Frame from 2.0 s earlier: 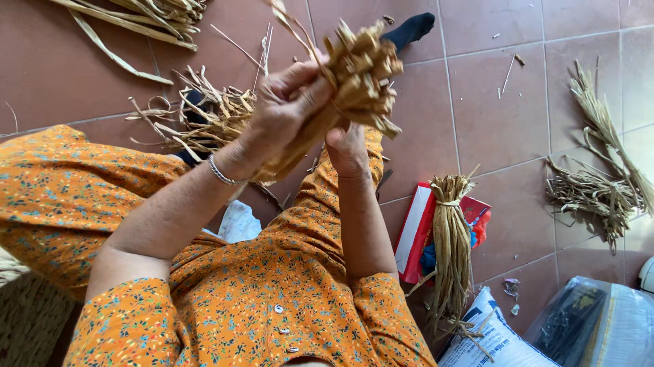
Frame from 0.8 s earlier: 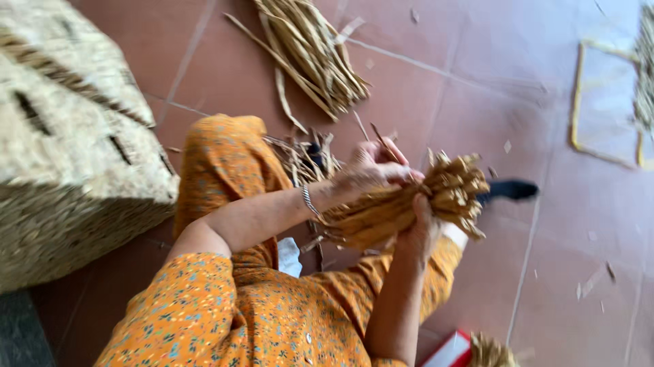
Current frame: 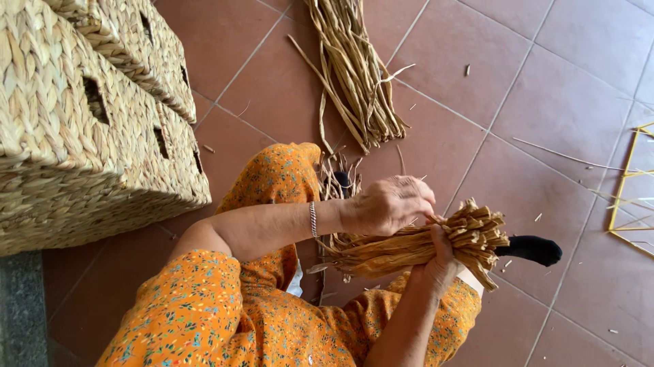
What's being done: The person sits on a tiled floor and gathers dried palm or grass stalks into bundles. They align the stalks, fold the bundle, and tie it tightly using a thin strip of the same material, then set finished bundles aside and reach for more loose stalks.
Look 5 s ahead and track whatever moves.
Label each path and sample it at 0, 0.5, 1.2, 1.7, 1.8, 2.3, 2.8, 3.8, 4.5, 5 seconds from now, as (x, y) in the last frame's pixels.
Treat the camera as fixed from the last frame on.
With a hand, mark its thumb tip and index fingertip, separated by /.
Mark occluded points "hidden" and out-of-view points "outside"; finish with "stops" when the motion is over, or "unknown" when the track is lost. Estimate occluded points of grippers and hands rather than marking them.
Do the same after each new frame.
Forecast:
thick bundle of golden dried stalks: (421, 245) (411, 239) (410, 238) (405, 239) (405, 240) (404, 246) (409, 243) (404, 242) (402, 240) (408, 250)
thin dried tying strip: (431, 215) (423, 213) (421, 214) (408, 214) (410, 213) (408, 216) (411, 217) (408, 216) (411, 213) (415, 223)
left hand: (417, 211)/(432, 201) (408, 216)/(419, 206) (400, 224)/(422, 212) (400, 220)/(402, 211) (405, 218)/(403, 214) (406, 220)/(397, 215) (399, 227)/(406, 221) (400, 223)/(396, 213) (406, 211)/(401, 206) (396, 229)/(402, 224)
right hand: (434, 230)/(447, 220) (422, 225)/(431, 215) (423, 225)/(433, 213) (410, 228)/(426, 207) (408, 232)/(424, 209) (407, 231)/(430, 208) (416, 229)/(428, 214) (414, 231)/(430, 212) (413, 229)/(423, 212) (424, 237)/(432, 223)

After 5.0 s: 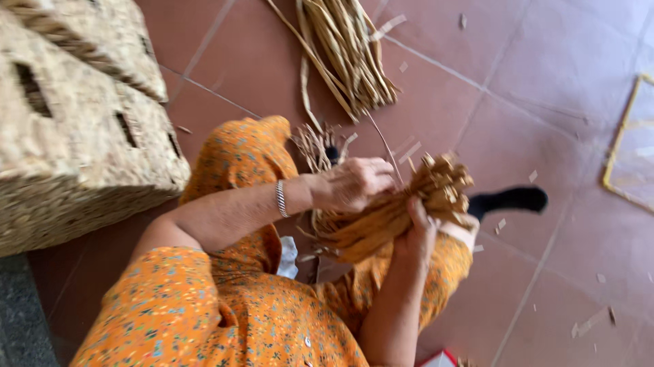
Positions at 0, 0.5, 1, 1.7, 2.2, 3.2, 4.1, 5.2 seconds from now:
thick bundle of golden dried stalks: (396, 214) (382, 233) (383, 242) (382, 252) (376, 252) (369, 235) (388, 221) (385, 158)
thin dried tying strip: (403, 186) (412, 210) (412, 221) (410, 227) (407, 226) (392, 199) (422, 192) (410, 110)
left hand: (383, 194)/(389, 188) (409, 208)/(406, 197) (405, 214)/(407, 208) (402, 221)/(409, 211) (396, 225)/(407, 216) (390, 205)/(390, 177) (384, 257)/(404, 228) (399, 189)/(399, 180)
right hand: (413, 199)/(421, 184) (444, 220)/(405, 185) (439, 221)/(399, 189) (436, 230)/(389, 201) (429, 229)/(396, 200) (422, 221)/(406, 203) (442, 212)/(434, 186) (342, 198)/(368, 177)

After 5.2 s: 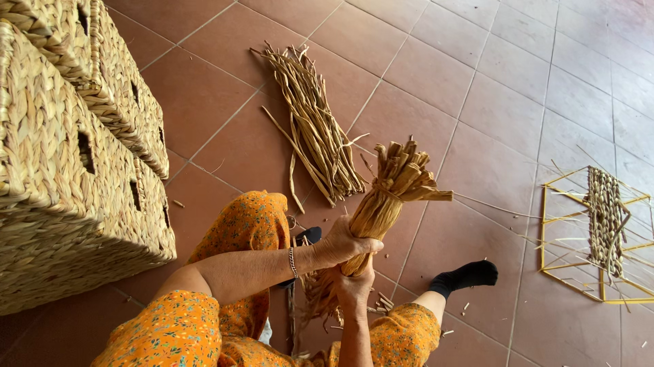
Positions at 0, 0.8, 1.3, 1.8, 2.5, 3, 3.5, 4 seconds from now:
thick bundle of golden dried stalks: (368, 224) (373, 238) outside outside outside outside outside outside
thin dried tying strip: (385, 190) (396, 203) hidden hidden outside outside hidden hidden
left hand: (380, 246)/(379, 240) (375, 279)/(365, 281) outside/(367, 366) (313, 268)/(310, 274) (330, 336)/(334, 336) (331, 339)/(336, 338) (332, 333)/(333, 332) (319, 318)/(322, 318)
right hand: (331, 258)/(353, 242) (313, 306)/(347, 260) outside outside outside outside outside outside

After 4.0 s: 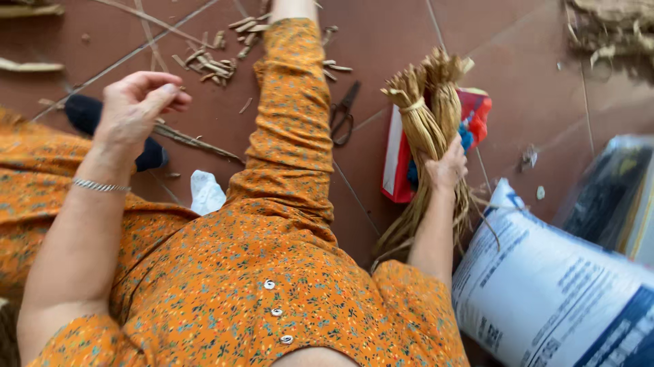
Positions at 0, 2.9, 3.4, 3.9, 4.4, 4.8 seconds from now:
thick bundle of golden dried stalks: (448, 133) (464, 119) stops
right hand: (420, 154)/(460, 131) (185, 54)/(169, 24) (187, 56)/(170, 26) (191, 64)/(181, 32) outside outside

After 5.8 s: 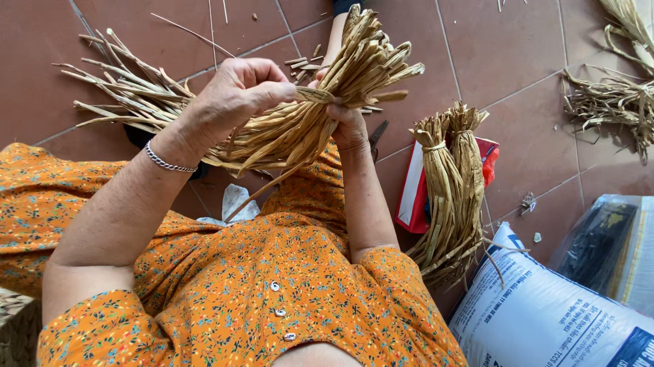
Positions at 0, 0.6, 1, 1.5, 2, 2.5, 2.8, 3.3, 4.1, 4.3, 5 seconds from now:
bunch of long dried stalks: (319, 112) (304, 103) (219, 90) (194, 97) (184, 88) (220, 101) (236, 95) (311, 115) (326, 149) (298, 112) (304, 118)
flat dried tying strip: hidden hidden hidden (246, 28) (307, 36) (314, 59) (326, 76) (339, 140) (347, 104) (316, 91) (298, 61)
left hand: (289, 92)/(290, 96) (270, 114)/(279, 59) (247, 120)/(241, 70) (210, 104)/(203, 62) (196, 83)/(189, 54) (233, 99)/(244, 56) (257, 92)/(254, 57) (338, 112)/(337, 67) (350, 118)/(358, 110) (311, 73)/(325, 77) (315, 79)/(313, 35)
right hand: (331, 108)/(321, 73) (287, 103)/(291, 74) (216, 103)/(224, 71) (218, 113)/(216, 66) (343, 40)/(328, 29) (335, 51)/(316, 51) (350, 75)/(336, 67) (340, 121)/(341, 112) (356, 86)/(363, 69) (425, 107)/(459, 47) (305, 100)/(309, 42)

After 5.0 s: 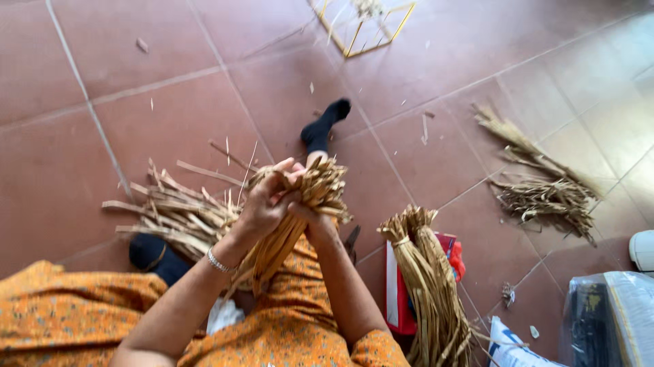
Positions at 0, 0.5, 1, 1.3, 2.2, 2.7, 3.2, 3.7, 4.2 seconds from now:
bunch of long dried stalks: (291, 219) (275, 223) (268, 230) (275, 226) (263, 261) (273, 244) (273, 237) (269, 237) (277, 237)
flat dried tying strip: (286, 183) (256, 170) (248, 181) (246, 181) (238, 232) (247, 222) (258, 208) (249, 204) (266, 204)
left hand: (297, 193)/(295, 169) (263, 175)/(267, 176) (259, 184)/(259, 186) (237, 204)/(242, 193) (239, 242)/(240, 236) (228, 240)/(233, 219) (244, 235)/(255, 217) (246, 213)/(248, 209) (257, 221)/(261, 209)
right hand: (291, 207)/(293, 174) (273, 210)/(275, 171) (270, 210)/(269, 196) (275, 200)/(276, 190) (250, 254)/(255, 222) (264, 227)/(268, 204) (264, 218)/(264, 198) (264, 224)/(262, 204) (286, 204)/(269, 195)

